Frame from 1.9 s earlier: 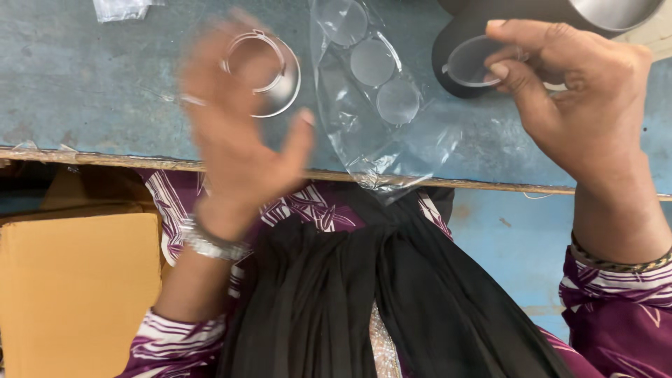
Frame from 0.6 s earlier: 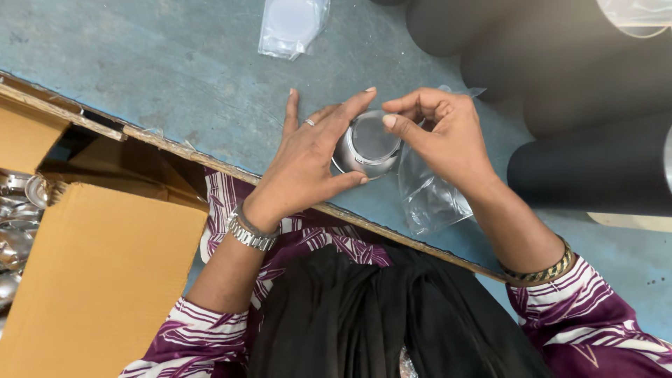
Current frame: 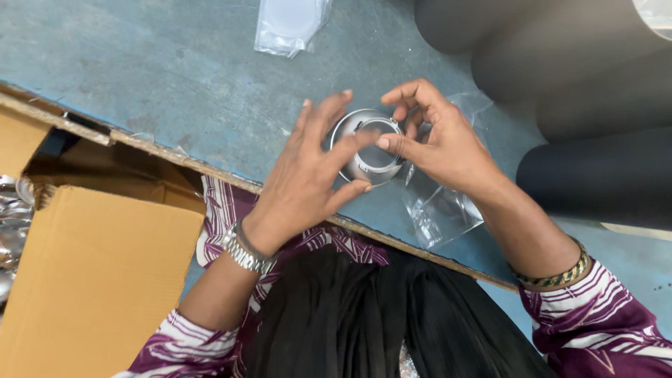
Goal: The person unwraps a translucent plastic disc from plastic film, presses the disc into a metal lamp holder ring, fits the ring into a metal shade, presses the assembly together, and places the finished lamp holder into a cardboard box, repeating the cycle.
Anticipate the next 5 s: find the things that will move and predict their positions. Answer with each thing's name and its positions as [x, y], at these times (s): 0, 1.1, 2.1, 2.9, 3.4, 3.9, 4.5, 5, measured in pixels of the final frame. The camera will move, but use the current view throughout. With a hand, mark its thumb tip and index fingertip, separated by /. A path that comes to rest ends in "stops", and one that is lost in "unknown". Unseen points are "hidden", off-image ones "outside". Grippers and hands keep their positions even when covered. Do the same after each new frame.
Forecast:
silver metal shade: [368, 147] [396, 152] [391, 176] [398, 181] [406, 181] [410, 183] [407, 179] [415, 185]
translucent plastic disc: [377, 145] [403, 148] hidden hidden hidden hidden hidden hidden
chrome lamp holder ring: hidden outside [468, 176] [421, 169] [421, 172] [416, 174] [415, 171] [420, 176]
left hand: [370, 188]/[375, 131] outside [441, 228]/[432, 155] [403, 215]/[391, 115] [410, 238]/[397, 126] [439, 226]/[416, 120] [443, 204]/[419, 121] [444, 212]/[426, 121]
right hand: [378, 145]/[384, 106] [431, 138]/[423, 113] [426, 209]/[463, 133] [405, 212]/[445, 123] [407, 211]/[433, 125] [410, 224]/[429, 121] [424, 204]/[440, 103] [413, 213]/[432, 123]

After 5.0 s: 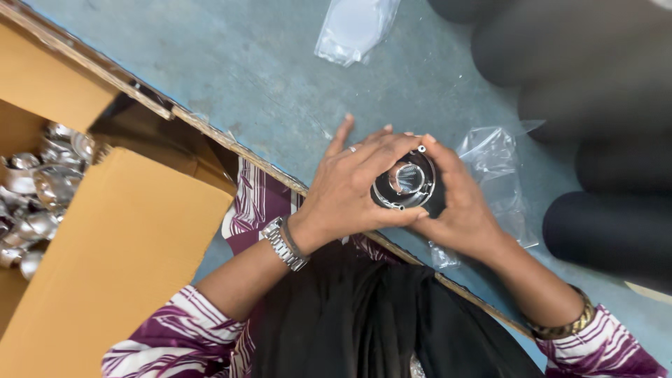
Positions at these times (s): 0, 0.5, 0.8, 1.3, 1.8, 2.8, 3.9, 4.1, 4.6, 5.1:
silver metal shade: [401, 187] [447, 195] [479, 199] [223, 160] [19, 230] hidden hidden hidden hidden hidden
chrome lamp holder ring: [404, 180] [464, 146] [494, 155] [202, 108] outside hidden hidden hidden hidden hidden
clear plastic film wrapper: [494, 189] [494, 189] [494, 189] [494, 189] [494, 189] [494, 189] [494, 189] [461, 201] [462, 197] [465, 193]
silver metal shade: hidden hidden hidden hidden hidden outside [401, 199] [452, 206] stops
left hand: [422, 215]/[417, 134] [478, 250]/[436, 112] [515, 230]/[461, 148] [262, 173]/[171, 129] [105, 60]/[46, 27] outside [364, 215]/[351, 176] [443, 260]/[442, 241] [470, 271]/[477, 247] [471, 273]/[499, 222]
right hand: [399, 214]/[424, 137] [504, 216]/[482, 118] [592, 168]/[511, 146] [590, 155]/[508, 109] [456, 147]/[435, 143] [394, 136]/[389, 141] [524, 193]/[534, 173] [520, 202]/[529, 180] [508, 222]/[516, 202] [495, 254]/[508, 218]

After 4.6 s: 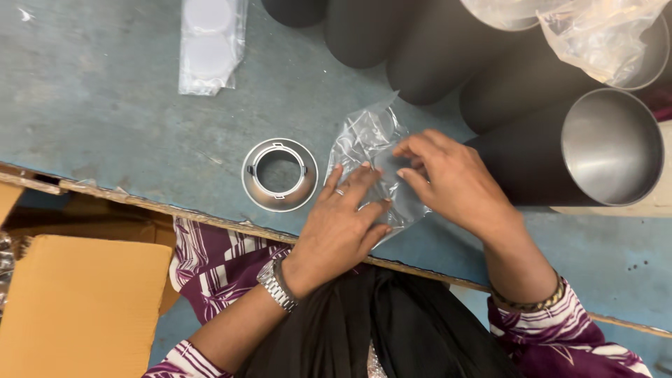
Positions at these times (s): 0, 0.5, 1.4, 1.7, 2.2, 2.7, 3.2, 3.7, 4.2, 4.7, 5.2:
clear plastic film wrapper: [376, 168] [374, 165] [373, 177] [374, 191] [373, 189] [370, 183] [379, 172] [371, 164] stops
silver metal shade: [279, 174] [279, 174] [279, 174] [279, 174] [279, 174] [279, 174] [279, 174] [279, 174] [208, 159] stops
translucent plastic disc: [393, 163] [391, 162] [391, 167] [387, 173] [376, 135] [384, 134] [387, 61] [263, 121] [243, 147] [247, 148] [248, 150]
left hand: [386, 232]/[386, 208] [387, 234]/[390, 177] [382, 247]/[363, 158] [380, 209]/[360, 145] [376, 217]/[361, 113] [376, 218]/[353, 112] [378, 208]/[362, 122] [278, 208]/[208, 111] [276, 194]/[202, 96] [276, 195]/[208, 96] [279, 196]/[223, 113]
right hand: [404, 175]/[404, 155] [403, 209]/[402, 171] [395, 203]/[392, 167] [381, 176]/[386, 149] [368, 161]/[382, 113] [378, 144]/[382, 115] [423, 47]/[417, 31] [287, 101]/[275, 83] [249, 121]/[237, 115] [258, 126]/[248, 117] [255, 142]/[246, 124]

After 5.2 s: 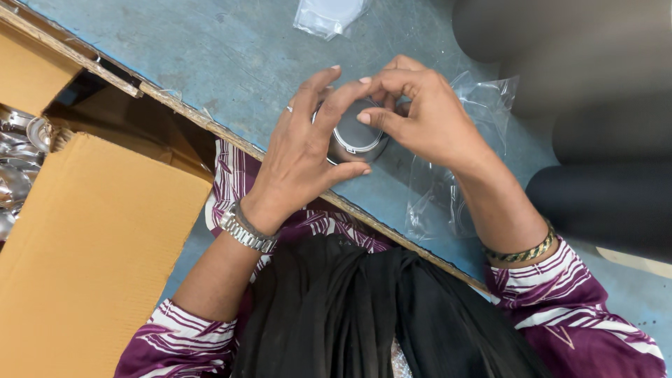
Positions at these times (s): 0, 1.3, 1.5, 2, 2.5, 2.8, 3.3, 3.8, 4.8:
silver metal shade: [355, 131] [353, 130] [342, 135] [344, 137] [341, 138] [341, 138] stops
translucent plastic disc: [358, 124] [362, 125] [348, 130] [352, 132] [349, 134] [349, 134] [348, 135] [349, 132] [355, 133]
chrome lamp holder ring: hidden hidden hidden hidden hidden hidden hidden outside [409, 94]
left hand: [365, 176]/[361, 82] [371, 172]/[370, 136] [355, 320]/[372, 264] unknown
right hand: [361, 117]/[358, 95] [369, 93]/[357, 95] [365, 101]/[356, 99] [371, 104]/[360, 102] [368, 108]/[357, 104] [369, 108]/[358, 102] [367, 105]/[356, 102] [367, 103]/[356, 99] [395, 152]/[425, 49]

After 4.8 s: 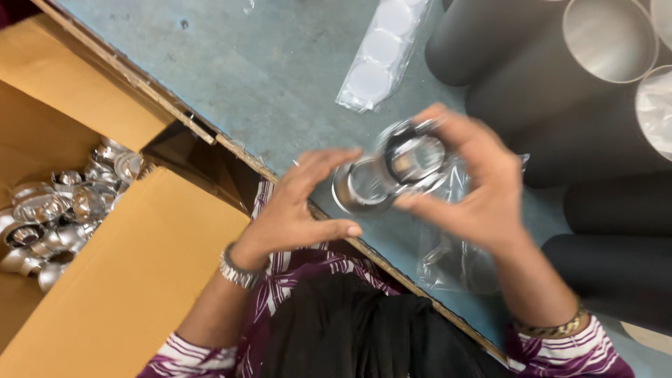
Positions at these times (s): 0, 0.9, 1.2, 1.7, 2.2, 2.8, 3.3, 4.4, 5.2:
silver metal shade: [363, 185] [364, 172] [364, 170] [365, 175] [375, 175] [378, 176] [377, 176] [377, 193] hidden
chrome lamp holder ring: [415, 153] [377, 162] [374, 164] [372, 167] [381, 169] [381, 169] [377, 171] [378, 156] hidden
left hand: [355, 234]/[350, 156] [368, 207]/[353, 122] [367, 206]/[356, 121] [386, 211]/[371, 136] [396, 197]/[377, 134] [397, 200]/[378, 139] [397, 201]/[378, 137] [390, 214]/[356, 150] [227, 11]/outside
right hand: [402, 199]/[427, 120] [372, 196]/[383, 122] [371, 201]/[378, 127] [371, 205]/[375, 128] [401, 191]/[400, 117] [397, 191]/[391, 126] [376, 217]/[383, 125] [428, 172]/[398, 150] [369, 165]/[355, 161]

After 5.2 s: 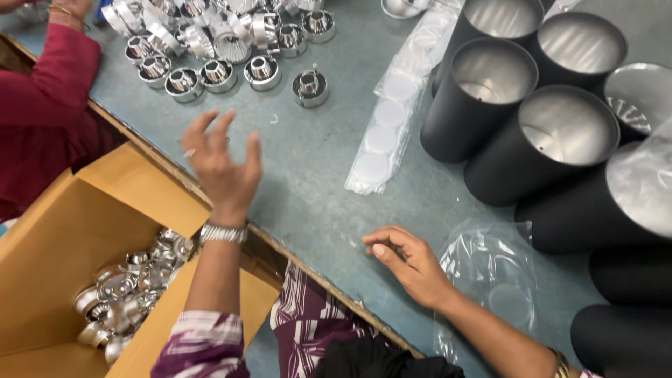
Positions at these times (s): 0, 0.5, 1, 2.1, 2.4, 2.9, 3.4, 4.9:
clear plastic film wrapper: [486, 283] [486, 283] [486, 283] [486, 283] [486, 283] [480, 285] [478, 297] [474, 319]
silver metal shade: [404, 5] outside hidden [361, 272] [396, 293] [388, 283] stops
left hand: [253, 139]/[231, 117] [411, 1]/outside unknown
right hand: [376, 249]/[364, 244] [380, 241]/[372, 240] [371, 251]/[368, 248] [392, 237]/[390, 217] [464, 258]/[466, 237] [495, 316]/[502, 297] [495, 335]/[518, 298] [494, 320]/[507, 313]

